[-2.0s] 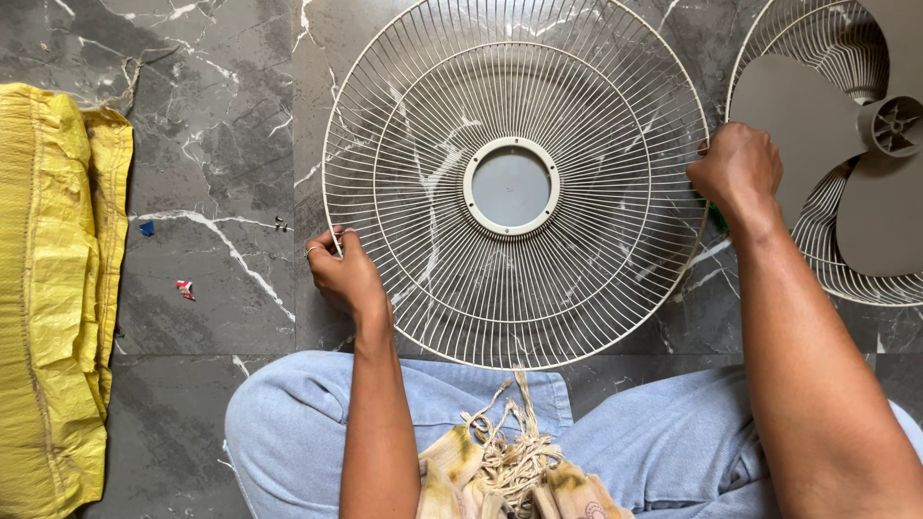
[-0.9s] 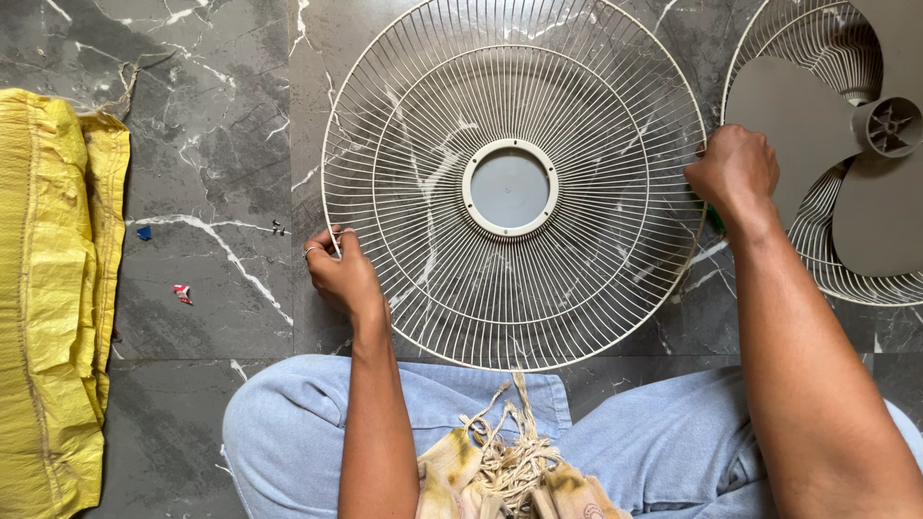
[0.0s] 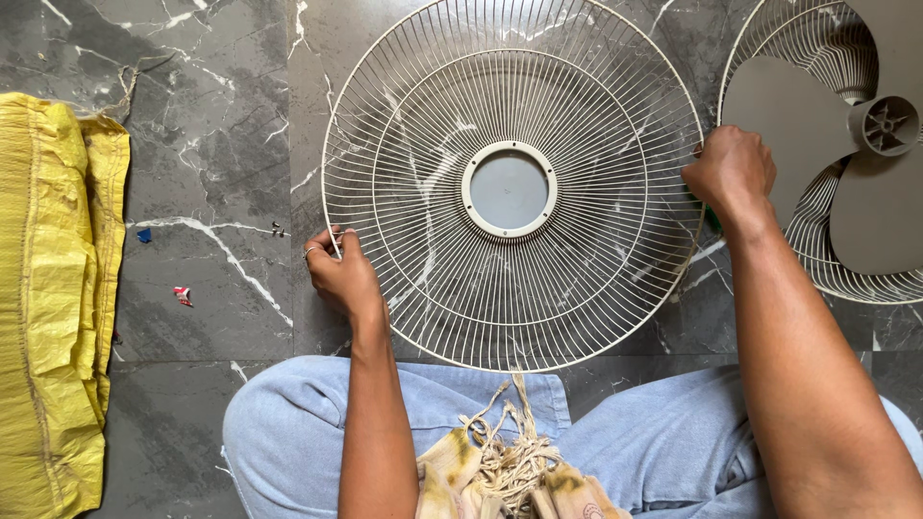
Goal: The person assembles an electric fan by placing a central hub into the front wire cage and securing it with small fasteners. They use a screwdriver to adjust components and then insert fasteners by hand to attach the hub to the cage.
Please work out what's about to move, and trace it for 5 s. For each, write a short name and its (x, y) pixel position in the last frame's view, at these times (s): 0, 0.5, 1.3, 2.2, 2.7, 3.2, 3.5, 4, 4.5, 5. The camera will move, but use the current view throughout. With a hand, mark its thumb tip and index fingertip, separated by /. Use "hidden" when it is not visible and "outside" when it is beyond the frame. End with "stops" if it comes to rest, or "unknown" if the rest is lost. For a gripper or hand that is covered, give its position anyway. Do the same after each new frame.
right hand: (707, 172)/(707, 169) (707, 175)/(706, 169) (707, 180)/(702, 174) (696, 193)/(706, 178) (694, 189)/(704, 173) (692, 191)/(700, 175) (693, 190)/(699, 173) (694, 189)/(701, 170) (686, 190)/(704, 171) (678, 187)/(704, 168)

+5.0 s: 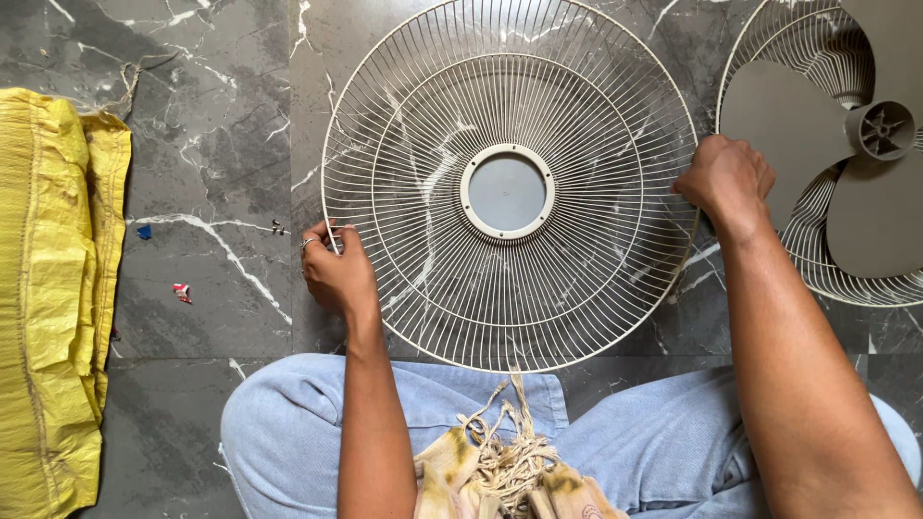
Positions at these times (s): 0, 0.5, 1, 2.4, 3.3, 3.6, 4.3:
bunch of small screws: (278, 228) (278, 228) hidden (273, 221) (491, 256) (493, 256) (497, 262)
left hand: (346, 230)/(331, 227) (343, 224)/(320, 216) (275, 216)/(254, 209) (295, 218)/(294, 218) (483, 255)/(490, 249) (487, 257)/(495, 247) (496, 264)/(497, 250)
right hand: (675, 189)/(701, 171) (675, 142)/(716, 119) (571, 172)/(586, 142) (521, 226)/(518, 199) (505, 251)/(496, 238) (504, 254)/(499, 241) (506, 260)/(501, 251)

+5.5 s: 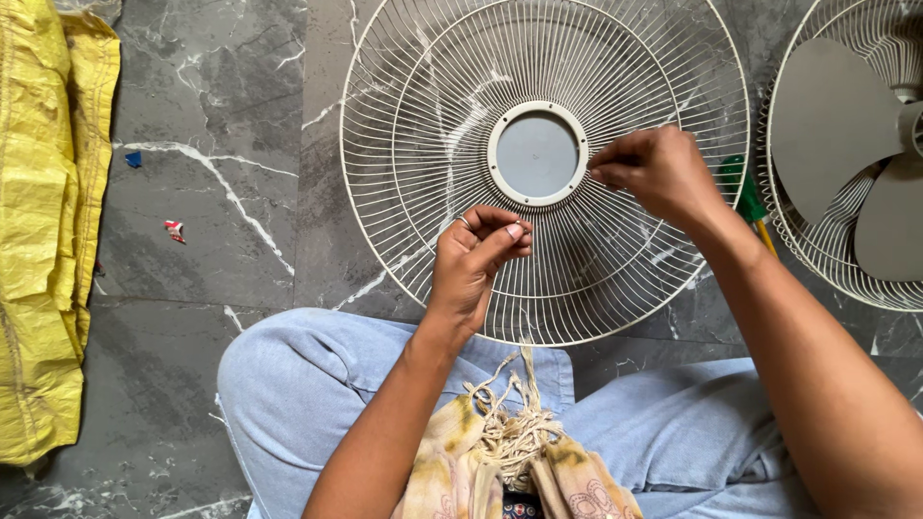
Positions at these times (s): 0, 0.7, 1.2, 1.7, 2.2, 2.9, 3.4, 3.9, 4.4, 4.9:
small metal screw: (588, 170) (575, 185) stops
right hand: (598, 172)/(594, 162) (586, 181)/(577, 178) (581, 181)/(575, 181) (581, 178)/(573, 182) (577, 181)/(573, 182) (573, 186)/(574, 182) (574, 188)/(576, 181) stops

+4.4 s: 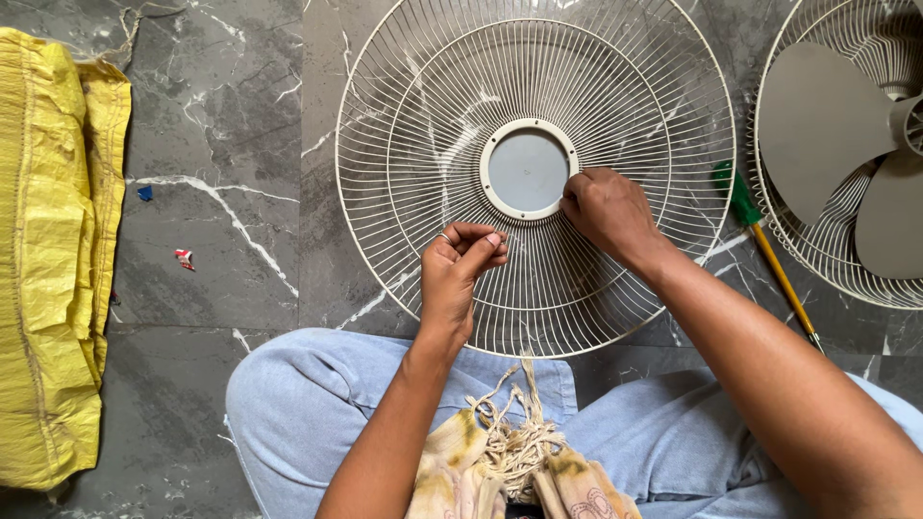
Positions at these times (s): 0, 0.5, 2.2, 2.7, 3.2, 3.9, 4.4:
small metal screw: (562, 199) (561, 198) (585, 163) (562, 195) stops
right hand: (566, 201)/(572, 192) (560, 202)/(574, 193) (594, 167)/(587, 161) (573, 193)/(567, 191) (577, 193)/(567, 194) (568, 193)/(565, 194) (569, 194)/(570, 188)

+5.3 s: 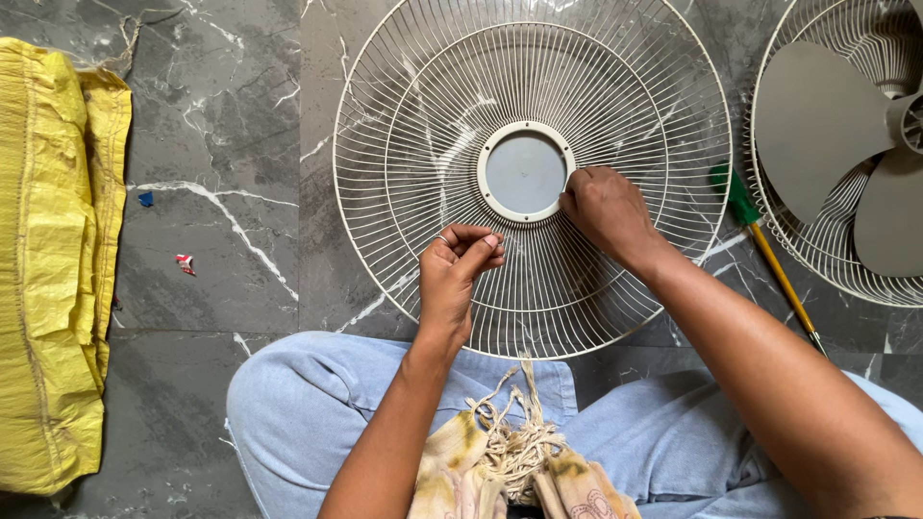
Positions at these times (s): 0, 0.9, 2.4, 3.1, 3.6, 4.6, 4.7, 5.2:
bunch of small screws: (495, 239) (495, 241) (495, 240) (483, 237) (488, 251) (499, 248) (499, 248) (475, 246)
small metal screw: hidden hidden hidden hidden hidden (506, 240) (506, 240) (569, 178)
left hand: (491, 237)/(488, 231) (491, 238)/(488, 231) (492, 238)/(489, 231) (481, 234)/(476, 228) (487, 241)/(488, 235) (498, 242)/(503, 244) (497, 241)/(503, 244) (482, 241)/(487, 229)
right hand: (565, 197)/(577, 192) (565, 197)/(567, 191) (577, 189)/(572, 187) (585, 182)/(584, 178) (508, 249)/(504, 239) (509, 245)/(515, 235) (511, 243)/(514, 235) (572, 181)/(571, 175)

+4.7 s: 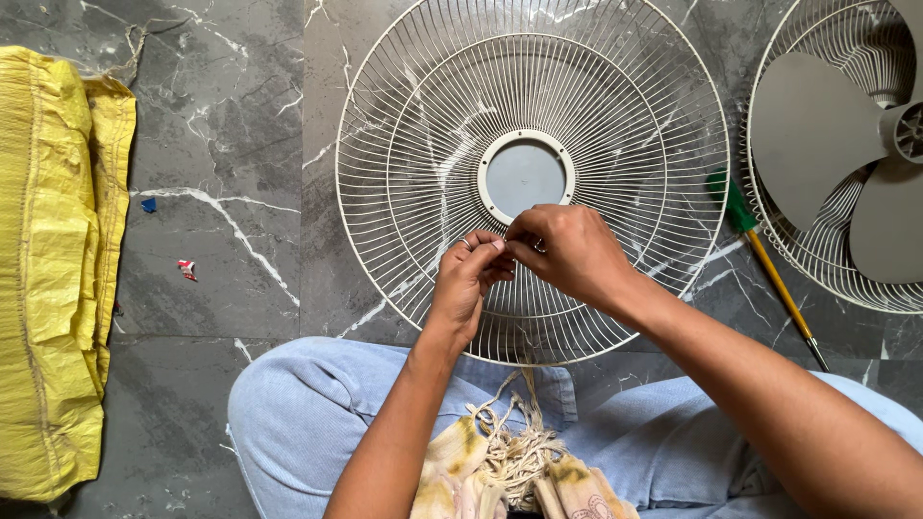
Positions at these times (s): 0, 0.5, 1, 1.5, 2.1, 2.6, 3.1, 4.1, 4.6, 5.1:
bunch of small screws: (499, 248) (475, 246) (476, 236) stops
small metal screw: (506, 241) (568, 178) (574, 189) stops
left hand: (497, 241)/(503, 244) (481, 241)/(487, 229) (472, 229)/(479, 223) unknown
right hand: (511, 243)/(514, 235) (572, 182)/(571, 176) (583, 190)/(578, 185) (580, 192)/(579, 188) (572, 196)/(577, 193) (575, 191)/(580, 192) (573, 190)/(574, 191) (576, 189)/(578, 192) (574, 185)/(579, 187) (568, 195)/(577, 190)

